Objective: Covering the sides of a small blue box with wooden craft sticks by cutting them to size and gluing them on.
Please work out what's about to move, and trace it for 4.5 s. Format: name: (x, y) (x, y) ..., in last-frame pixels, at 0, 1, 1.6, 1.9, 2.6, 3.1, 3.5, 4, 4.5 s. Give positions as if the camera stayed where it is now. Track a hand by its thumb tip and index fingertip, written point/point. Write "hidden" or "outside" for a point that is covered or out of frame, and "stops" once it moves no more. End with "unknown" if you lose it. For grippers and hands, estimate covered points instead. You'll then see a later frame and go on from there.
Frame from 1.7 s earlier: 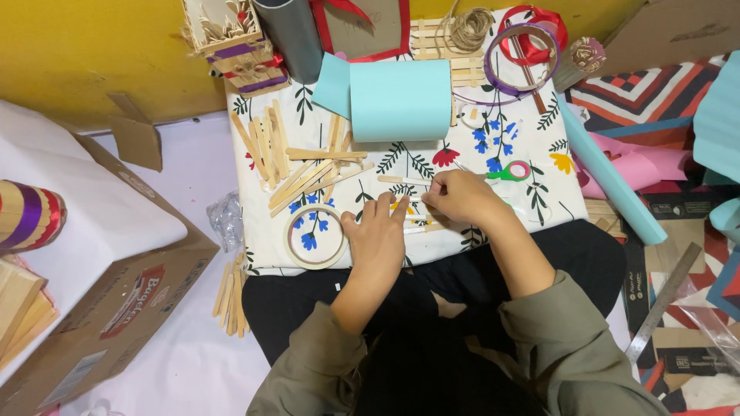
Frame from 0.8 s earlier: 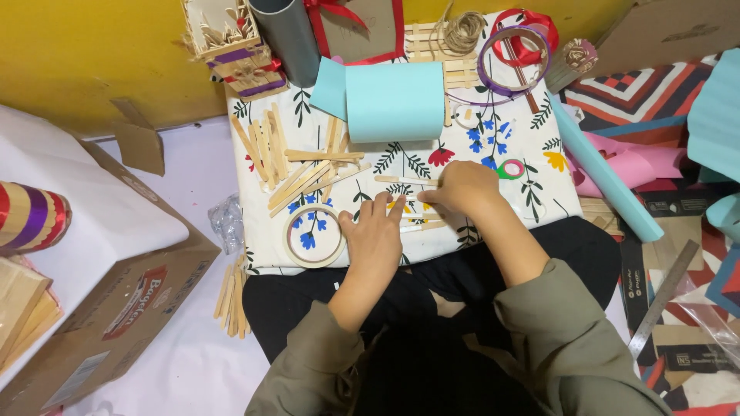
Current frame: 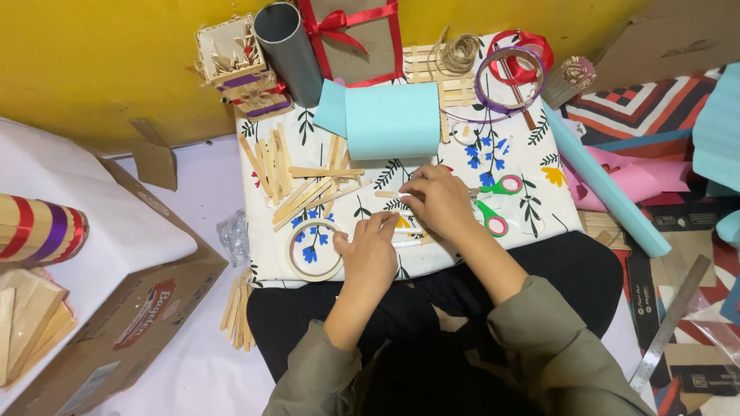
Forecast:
taped wooden craft stick: (407, 243) (401, 244) (414, 253) (445, 278) (458, 270) (459, 271) (464, 273) (468, 279) (468, 283)
taped wooden craft stick: (407, 194) (412, 213) (419, 212) stops
left hand: (383, 245)/(395, 219) (388, 251)/(387, 246) (413, 257)/(414, 257) (427, 295)/(446, 277) (449, 322)/(449, 276) (448, 322)/(450, 278) (451, 318)/(452, 278) (451, 322)/(457, 281) (450, 322)/(459, 282)
right hand: (405, 198)/(404, 193) (426, 222)/(424, 219) (423, 252)/(421, 249) (456, 266)/(445, 255) (456, 295)/(482, 293) (458, 297)/(480, 304) (466, 296)/(493, 293) (462, 282)/(469, 269) (462, 275)/(475, 268)

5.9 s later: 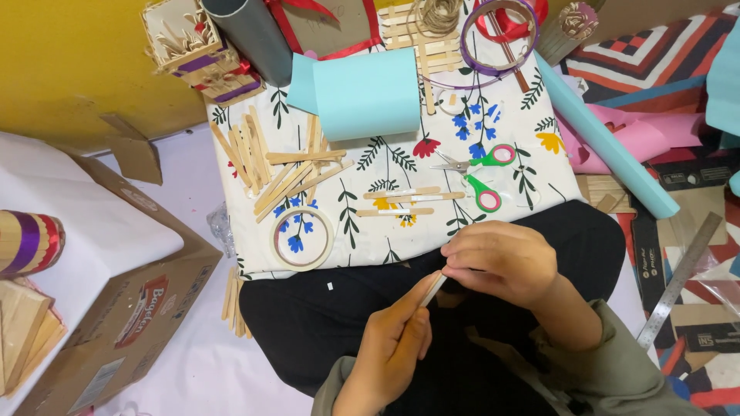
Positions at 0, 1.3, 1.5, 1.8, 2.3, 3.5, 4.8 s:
taped wooden craft stick: (438, 284) (439, 268) (438, 266) (429, 261) stops
left hand: (425, 311)/(441, 273) (426, 313)/(432, 268) (425, 311)/(431, 268) (420, 305)/(425, 260) stops
right hand: (443, 267)/(451, 257) (447, 308)/(448, 277) (446, 300)/(446, 275) (443, 287)/(453, 292) (441, 282)/(450, 289) (445, 282)/(454, 289) (439, 281)/(446, 285)

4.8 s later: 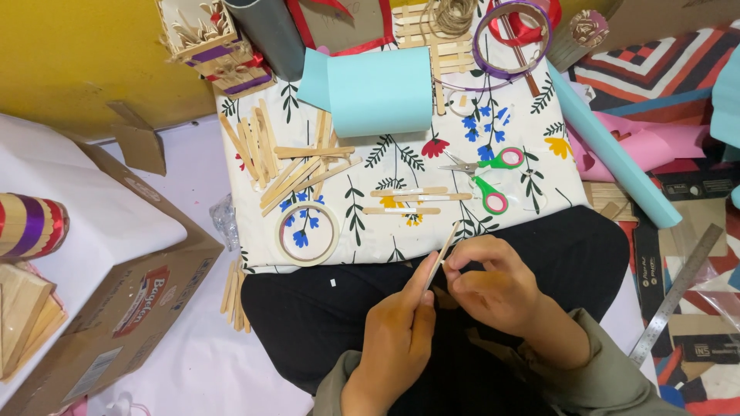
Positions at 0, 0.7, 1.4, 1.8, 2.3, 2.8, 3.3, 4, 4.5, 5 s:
light blue paper-covered box: (380, 91) (380, 91) (380, 91) (380, 91) (380, 85) (386, 127) (393, 159) (395, 163) (398, 168) (395, 171)
taped wooden craft stick: (439, 259) (433, 251) (382, 242) (426, 233) (470, 191) (461, 197) (463, 205) (408, 175) (407, 186) (404, 192)
left hand: (427, 303)/(436, 257) (419, 293)/(428, 248) (365, 258)/(374, 249) (398, 234)/(407, 236) (329, 80)/(313, 74) (367, 155)/(357, 141) (371, 175)/(366, 158) (382, 200)/(376, 181) (383, 206)/(385, 193) (376, 205)/(381, 195)
right hand: (448, 279)/(456, 283) (439, 268)/(449, 274) (499, 181)/(504, 161) (458, 224)/(452, 220) (516, 187)/(514, 184) (507, 192)/(506, 184) (509, 201)/(510, 191) (455, 163)/(466, 150) (450, 170)/(464, 163) (445, 188)/(446, 171)

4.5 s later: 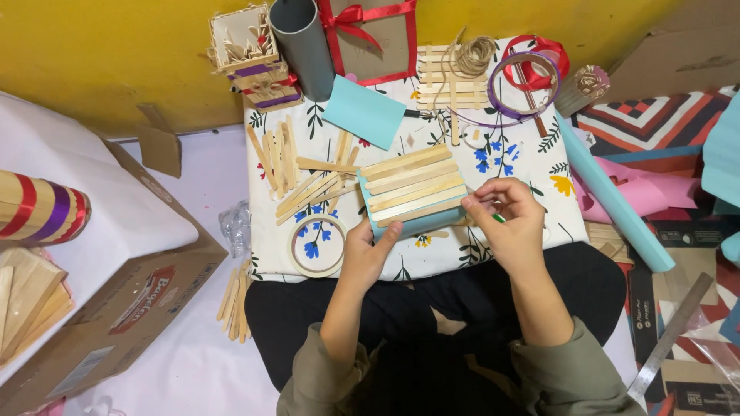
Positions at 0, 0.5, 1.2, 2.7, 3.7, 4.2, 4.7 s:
light blue paper-covered box: (414, 193) (413, 195) (412, 197) (409, 195) (404, 189) (392, 165) (391, 170)
taped wooden craft stick: (422, 210) (421, 215) (420, 220) (417, 220) (411, 208) (383, 139) (384, 138)
taped wooden craft stick: (425, 235) (425, 235) (425, 235) (425, 235) (425, 235) (416, 231) (454, 244)
left hand: (396, 227)/(398, 216) (391, 226)/(395, 217) (391, 231)/(393, 221) (393, 222)/(387, 216) (395, 212)/(385, 207) (372, 176)/(362, 163) (373, 186)/(361, 171)
right hand: (464, 199)/(477, 192) (459, 214)/(462, 199) (460, 211)/(466, 198) (445, 210)/(463, 199) (479, 224)/(481, 216) (441, 237)/(442, 234) (490, 259)/(492, 247)

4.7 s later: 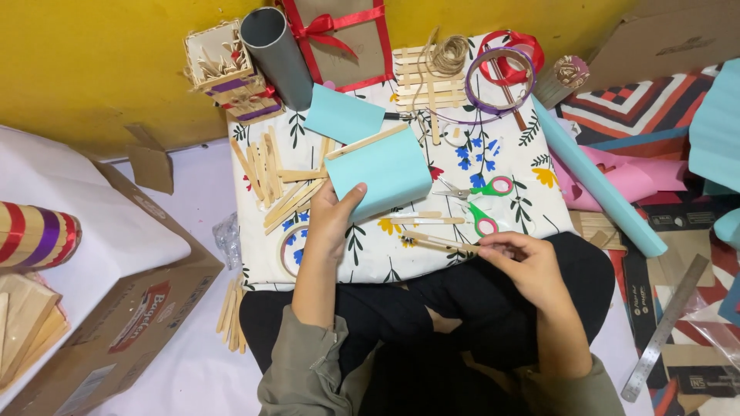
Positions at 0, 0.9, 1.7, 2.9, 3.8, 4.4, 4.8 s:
light blue paper-covered box: (378, 172) (404, 183) stops
taped wooden craft stick: (368, 141) (399, 148) stops
taped wooden craft stick: (442, 242) (490, 226) (438, 285) (459, 286) (443, 293) (442, 297) (438, 295)
left hand: (362, 188)/(350, 174) (333, 200)/(315, 183) (431, 294)/(427, 285) (455, 302)/(453, 280) (442, 299)/(435, 276) (441, 304)/(434, 277) (439, 298)/(431, 270)
right hand: (482, 255)/(484, 244) (521, 244)/(527, 237) (481, 278)/(496, 267) (467, 289)/(507, 287) (462, 280)/(473, 268) (465, 287)/(469, 277) (461, 290)/(468, 281)

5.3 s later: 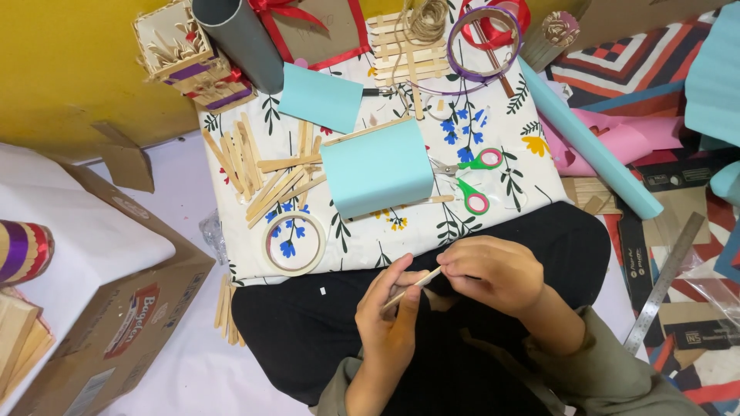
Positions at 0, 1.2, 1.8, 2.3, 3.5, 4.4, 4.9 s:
light blue paper-covered box: (378, 168) (378, 168) (378, 168) (378, 168) (379, 183) (395, 220) (392, 221)
taped wooden craft stick: (369, 132) (369, 132) (369, 132) (369, 132) (369, 150) (393, 220) (392, 221)
taped wooden craft stick: (417, 284) (430, 278) (419, 255) (406, 243) (418, 152) (405, 225) (404, 227)
left hand: (419, 289)/(409, 258) (425, 296)/(417, 268) (406, 284)/(408, 254) (375, 264)/(390, 239) (351, 190)/(347, 175) (379, 246)/(375, 225) (384, 249)/(377, 228)
right hand: (444, 272)/(448, 264) (448, 281)/(467, 290) (427, 301)/(451, 293) (471, 219)/(458, 209) (472, 146)/(489, 135) (449, 205)/(466, 195) (446, 204)/(467, 197)

